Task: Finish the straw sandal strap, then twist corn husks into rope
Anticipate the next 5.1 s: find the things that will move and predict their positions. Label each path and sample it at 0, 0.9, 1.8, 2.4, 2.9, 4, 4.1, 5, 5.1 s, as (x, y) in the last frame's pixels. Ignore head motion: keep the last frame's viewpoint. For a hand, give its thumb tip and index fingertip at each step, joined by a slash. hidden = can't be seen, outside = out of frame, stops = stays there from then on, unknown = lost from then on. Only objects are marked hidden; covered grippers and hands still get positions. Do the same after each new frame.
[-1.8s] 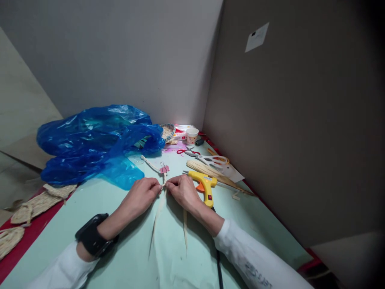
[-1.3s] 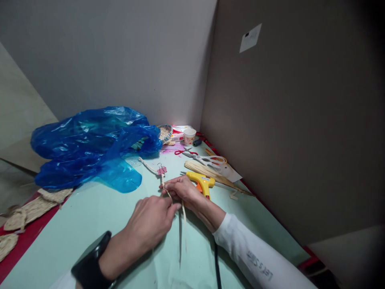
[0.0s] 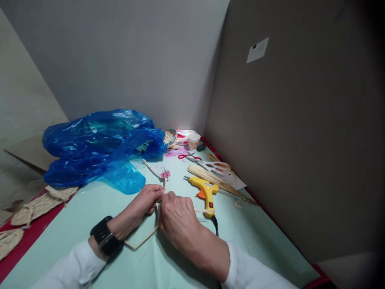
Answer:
left hand: (169, 193)/(160, 198) (170, 197)/(165, 200) (162, 194)/(162, 205) (171, 201)/(171, 209) (169, 193)/(167, 197) (172, 192)/(170, 189) (172, 193)/(170, 190) unknown
right hand: (167, 209)/(164, 204) (169, 192)/(168, 201) (170, 194)/(171, 203) (169, 192)/(170, 198) (172, 194)/(169, 202) (181, 201)/(177, 206) (179, 206)/(171, 208) (168, 193)/(169, 203) (163, 193)/(170, 203)

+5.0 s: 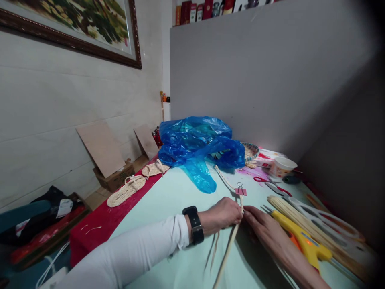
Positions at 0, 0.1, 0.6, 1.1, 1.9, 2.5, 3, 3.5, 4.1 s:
braided corn husk rope: (241, 209) (241, 207) (240, 208) (246, 210) (251, 210) (249, 212) (248, 213) (247, 211) (246, 209)
right hand: (244, 212)/(242, 223) (241, 209)/(244, 223) (244, 213)/(252, 229) (248, 212)/(245, 222) (251, 218)/(250, 226) (256, 218)/(254, 231) (263, 211)/(254, 213) (245, 230)/(237, 232) outside

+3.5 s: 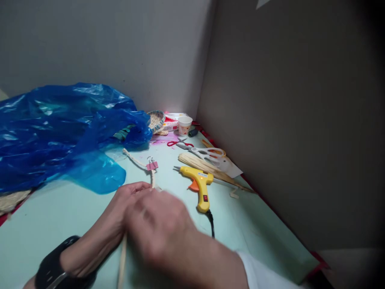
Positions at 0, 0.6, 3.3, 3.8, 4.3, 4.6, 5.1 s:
white-handled scissors: (205, 153) (205, 153) hidden hidden (214, 173) (214, 156) (217, 159)
right hand: (142, 221)/(138, 225) (245, 184)/(232, 182) unknown

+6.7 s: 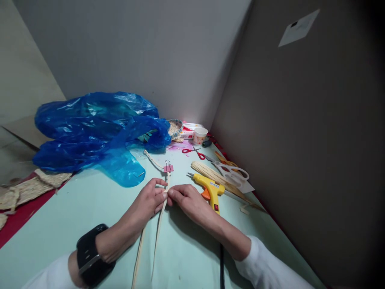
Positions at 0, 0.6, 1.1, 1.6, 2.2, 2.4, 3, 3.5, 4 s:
left hand: (173, 190)/(168, 187) (163, 194)/(163, 203) (174, 210)/(169, 229) (174, 193)/(168, 196) (172, 192)/(167, 199) (171, 195)/(166, 202) (168, 198)/(162, 202) (168, 197)/(163, 208) (174, 216)/(176, 230)
right hand: (170, 193)/(172, 205) (171, 194)/(174, 208) (168, 194)/(162, 195) (167, 195)/(167, 206) (175, 197)/(173, 206) (181, 199)/(176, 205) (172, 197)/(170, 193) (172, 195)/(181, 206) (170, 196)/(164, 202)

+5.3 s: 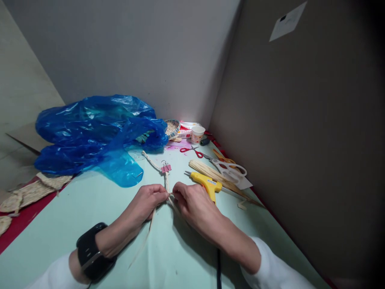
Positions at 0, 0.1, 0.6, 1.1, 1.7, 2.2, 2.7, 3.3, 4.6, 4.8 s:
braided corn husk rope: (167, 190) (168, 190) (166, 190) (164, 192) (167, 192) (167, 186) (166, 188) (167, 189) (162, 204) (159, 206)
wide dried corn husk: (217, 177) (217, 177) (217, 177) (217, 177) (217, 177) (217, 177) (217, 177) (215, 176) (196, 213) (192, 219)
left hand: (173, 194)/(165, 200) (173, 195)/(164, 202) (172, 198)/(163, 203) (170, 197)/(165, 204) (164, 196)/(161, 208) (175, 191)/(163, 197) unknown
right hand: (178, 196)/(176, 201) (180, 199)/(178, 202) (171, 224)/(164, 223) (166, 196)/(166, 204) (171, 196)/(168, 204) (171, 196)/(170, 201) (173, 197)/(173, 202) (205, 163)/(203, 161) (178, 190)/(181, 200) (175, 194)/(175, 195)

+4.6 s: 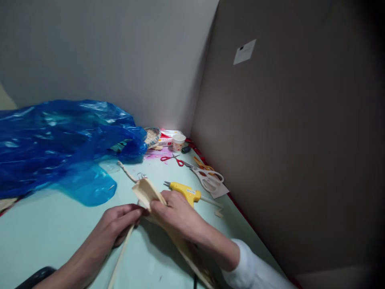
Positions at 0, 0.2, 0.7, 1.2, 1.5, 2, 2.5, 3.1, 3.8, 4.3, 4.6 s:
braided corn husk rope: (134, 223) (130, 226) (127, 234) (125, 237) (124, 240) (122, 245) (120, 248) (123, 245) (135, 200) stops
wide dried corn husk: (171, 229) (166, 236) (163, 241) (163, 242) (161, 245) (161, 247) (158, 248) (161, 249) (290, 102) (190, 186) (190, 186)
narrow corn husk strip: hidden hidden hidden hidden hidden hidden hidden (146, 239) (148, 256) (152, 260) (155, 257)
left hand: (146, 208)/(138, 224) (147, 205)/(141, 223) (146, 212)/(153, 212) (145, 213)/(152, 213) (144, 217)/(151, 212) (143, 220)/(151, 212) (142, 219)/(150, 213) (142, 216)/(150, 213) (144, 214)/(140, 223) stops
right hand: (153, 205)/(156, 216) (149, 210)/(151, 210) (149, 212)/(150, 213) (148, 212)/(152, 214) (147, 216)/(151, 218) (147, 217)/(150, 218) (146, 217)/(146, 219) (142, 214)/(143, 218) (229, 142)/(217, 146) (156, 195)/(153, 188) (139, 203)/(138, 208)

